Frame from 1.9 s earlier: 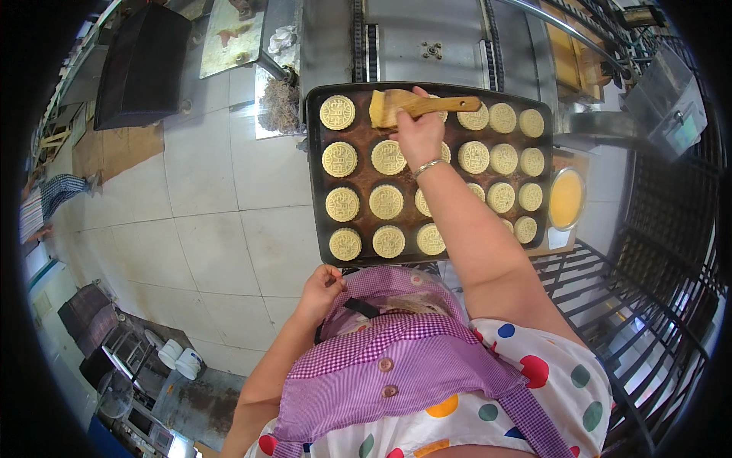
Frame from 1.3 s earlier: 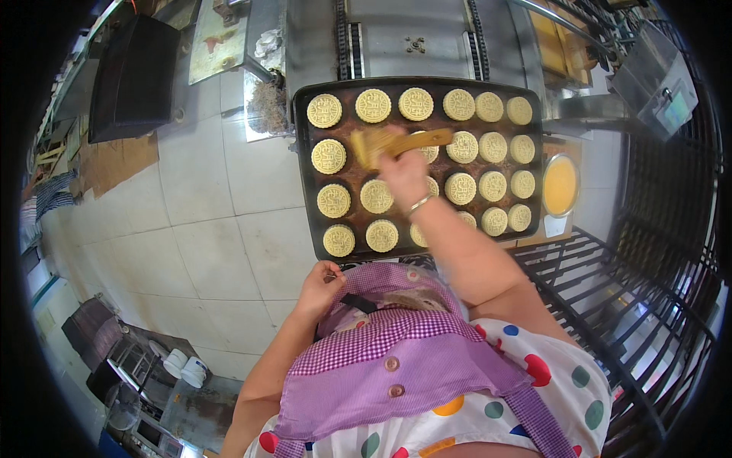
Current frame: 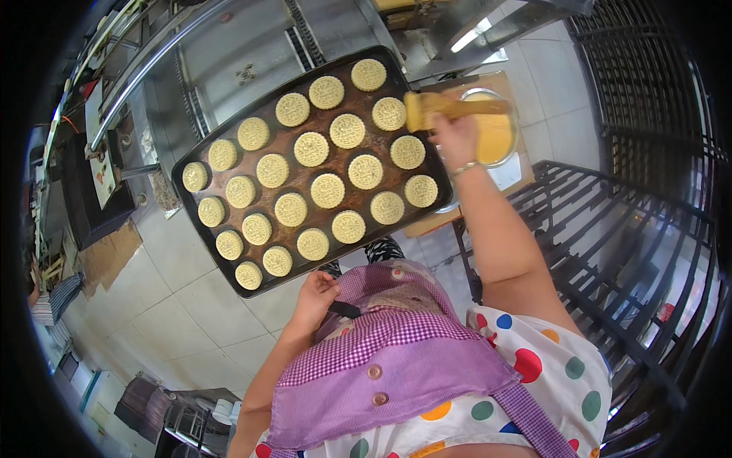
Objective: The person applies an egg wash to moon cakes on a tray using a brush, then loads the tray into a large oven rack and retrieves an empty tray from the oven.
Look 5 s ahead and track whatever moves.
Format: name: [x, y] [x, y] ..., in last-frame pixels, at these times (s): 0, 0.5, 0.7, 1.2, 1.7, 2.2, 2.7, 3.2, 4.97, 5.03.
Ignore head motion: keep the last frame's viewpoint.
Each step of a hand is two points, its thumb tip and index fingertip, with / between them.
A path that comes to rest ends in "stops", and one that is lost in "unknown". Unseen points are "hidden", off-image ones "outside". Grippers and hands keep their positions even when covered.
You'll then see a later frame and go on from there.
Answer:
wooden pastry brush: [453, 109] [513, 152] [508, 149] [502, 175] [322, 203] [301, 204] [416, 151] [358, 230] [221, 254] [222, 253]
left hand: [339, 288]/[333, 279] [363, 287]/[356, 277] [360, 288]/[353, 278] [340, 301]/[332, 291] [308, 317]/[300, 308] [283, 329]/[275, 321] [274, 330]/[268, 323] [277, 324]/[271, 316] [273, 335]/[267, 330] [275, 336]/[268, 332]
right hand: [440, 116]/[445, 99] [507, 156]/[513, 149] [501, 148]/[503, 144] [490, 181]/[497, 167] [313, 214]/[319, 185] [290, 213]/[295, 190] [395, 158]/[398, 149] [343, 238]/[349, 218] [224, 269]/[232, 260] [228, 276]/[235, 267]

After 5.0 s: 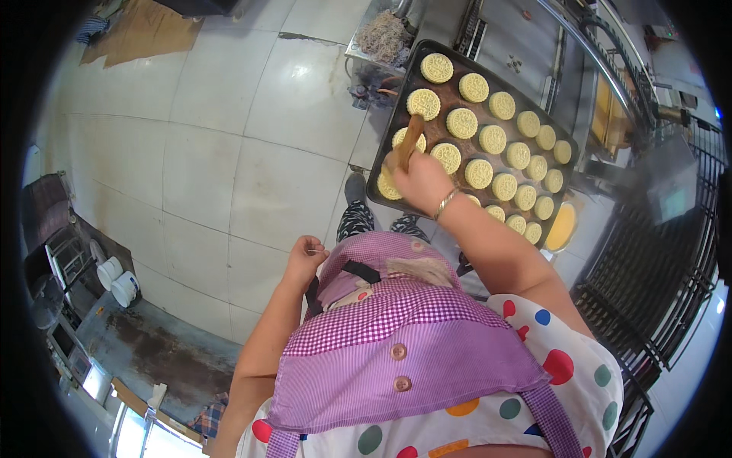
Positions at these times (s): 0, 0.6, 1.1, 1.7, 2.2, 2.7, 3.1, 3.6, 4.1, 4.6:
wooden pastry brush: [406, 147] [408, 112] [466, 98] [518, 189] [559, 135] [519, 259] [397, 191] [462, 210] [517, 258] hidden
left hand: [327, 254]/[319, 244] [336, 252]/[328, 242] [360, 245]/[354, 233] [399, 250]/[395, 236] [419, 254]/[415, 241] [392, 246]/[389, 230] [360, 236]/[358, 218] [358, 231]/[355, 215] [341, 209]/[336, 202] [324, 147]/[335, 155]
right hand: [392, 169]/[398, 167] [413, 114]/[414, 105] [486, 109]/[488, 111] [542, 197]/[541, 194] [574, 153]/[575, 159] [530, 253]/[536, 245] [449, 216]/[454, 203] [501, 228]/[509, 219] [539, 266]/[532, 259] [536, 244]/[522, 237]

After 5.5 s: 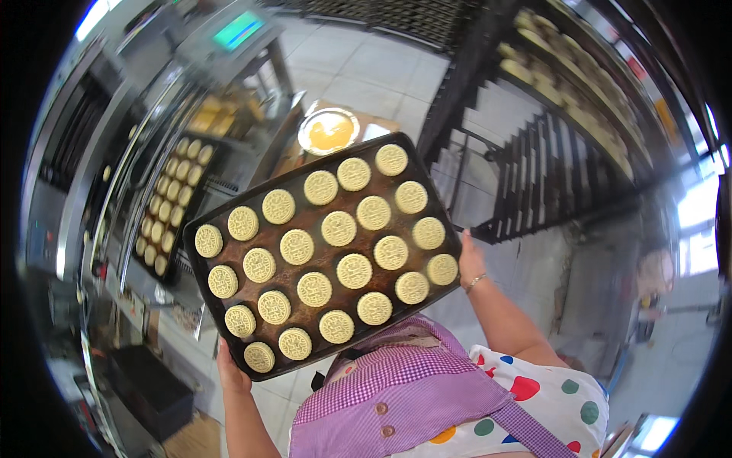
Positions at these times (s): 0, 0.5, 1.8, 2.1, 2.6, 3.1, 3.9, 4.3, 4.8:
black baking tray of moon cakes: [324, 255] [332, 268] [319, 193] stops
left hand: [219, 341]/[233, 329] [237, 324]/[237, 298] [270, 251]/[275, 241] [258, 318]/[259, 323] [252, 344]/[255, 347] [273, 388]/[272, 387] [236, 394]/[237, 396] [245, 387]/[248, 389] [237, 385]/[240, 387]
right hand: [466, 231]/[455, 246] [510, 297]/[499, 288] [400, 257]/[382, 261] [380, 307]/[389, 313] [379, 267]/[378, 261] [364, 283]/[365, 281] [263, 324]/[275, 321] [284, 307]/[287, 304] [253, 319]/[255, 318]

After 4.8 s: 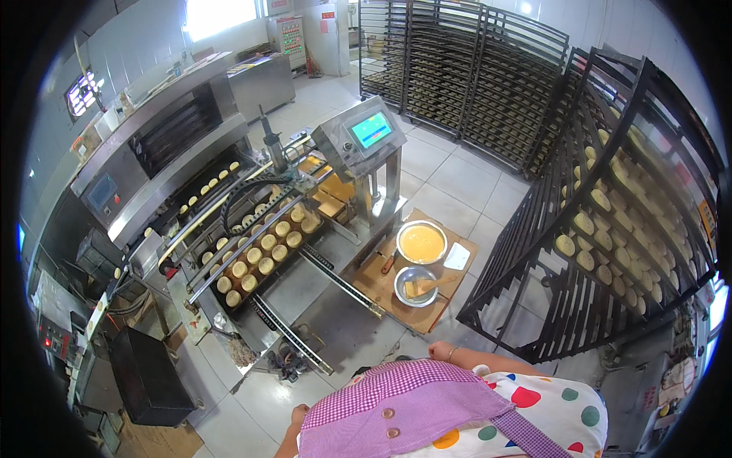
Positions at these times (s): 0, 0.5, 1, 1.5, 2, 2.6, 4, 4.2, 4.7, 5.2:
left hand: [312, 406]/[309, 410] [326, 398]/[322, 402] [332, 402]/[329, 406] [326, 410]/[324, 414] [332, 404]/[326, 407] [321, 428]/[321, 429] [342, 378]/[336, 380] [331, 403]/[324, 407] [326, 422]/[318, 425] [328, 425]/[324, 427]
right hand: [431, 356]/[430, 356] [454, 350]/[454, 351] [452, 336]/[450, 337] [478, 354]/[479, 357] [408, 318]/[407, 317] [483, 337]/[481, 338] [336, 351]/[342, 342] [388, 338]/[397, 336] [388, 317]/[404, 317] [430, 333]/[440, 331]

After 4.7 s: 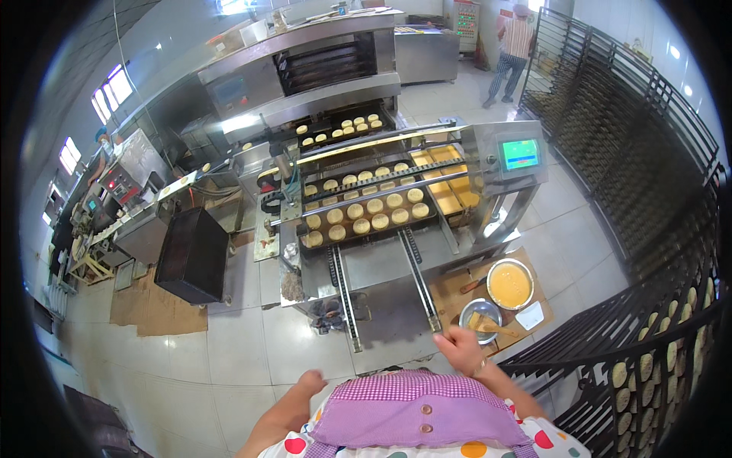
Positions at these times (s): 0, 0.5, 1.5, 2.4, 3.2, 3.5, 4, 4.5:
left hand: [323, 386]/[315, 384] [322, 390]/[318, 389] [304, 421]/[301, 421] [315, 412]/[307, 415] [329, 374]/[325, 377] [296, 399]/[296, 398] [327, 380]/[328, 379] [358, 346]/[356, 341]
right hand: [432, 343]/[446, 350] [461, 371]/[470, 374] [466, 366]/[474, 372] [461, 364]/[464, 371] [482, 380]/[482, 381] [493, 397]/[495, 399] [467, 385]/[465, 387] [482, 371]/[485, 370]

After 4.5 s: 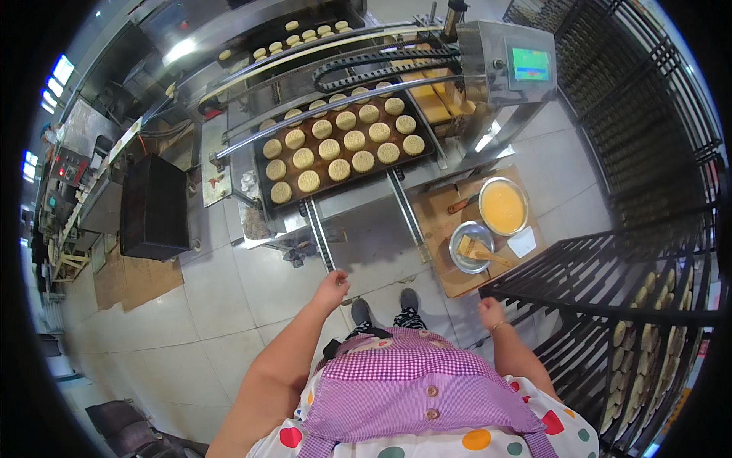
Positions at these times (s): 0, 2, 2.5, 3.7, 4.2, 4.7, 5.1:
wooden pastry brush: [483, 252] [476, 246] [531, 211] [406, 189] [430, 157] [387, 171] [340, 223]
black baking tray of moon cakes: [340, 142] [383, 227] [383, 228] [368, 237] stops
left hand: [348, 282]/[345, 276] [357, 306]/[359, 303] [358, 306]/[359, 304] [356, 319]/[361, 324] [333, 339]/[332, 336] [325, 340]/[323, 338] [325, 338]/[323, 335]
right hand: [481, 305]/[483, 303] [475, 244]/[475, 235] [526, 212]/[529, 207] [395, 195]/[397, 180] [413, 165]/[416, 154] [379, 177]/[381, 167] [335, 229]/[336, 218]

